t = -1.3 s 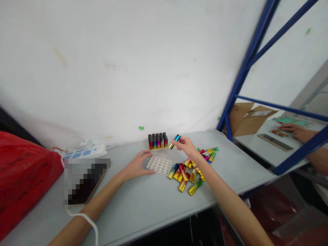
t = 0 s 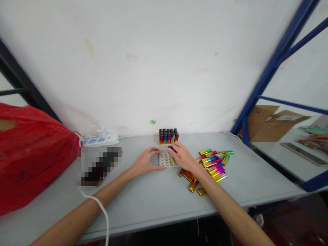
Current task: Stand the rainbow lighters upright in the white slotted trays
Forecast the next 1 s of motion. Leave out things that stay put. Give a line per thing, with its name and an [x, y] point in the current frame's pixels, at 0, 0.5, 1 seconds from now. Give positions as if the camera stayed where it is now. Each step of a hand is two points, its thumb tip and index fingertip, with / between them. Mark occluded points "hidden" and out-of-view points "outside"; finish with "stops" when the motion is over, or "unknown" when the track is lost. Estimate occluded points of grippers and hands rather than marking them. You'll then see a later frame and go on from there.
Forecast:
blue and gold rainbow lighter: [171, 154] [165, 151] [163, 150]
right hand: [168, 148]/[170, 154] [160, 152]/[163, 152] [163, 152]/[164, 148]

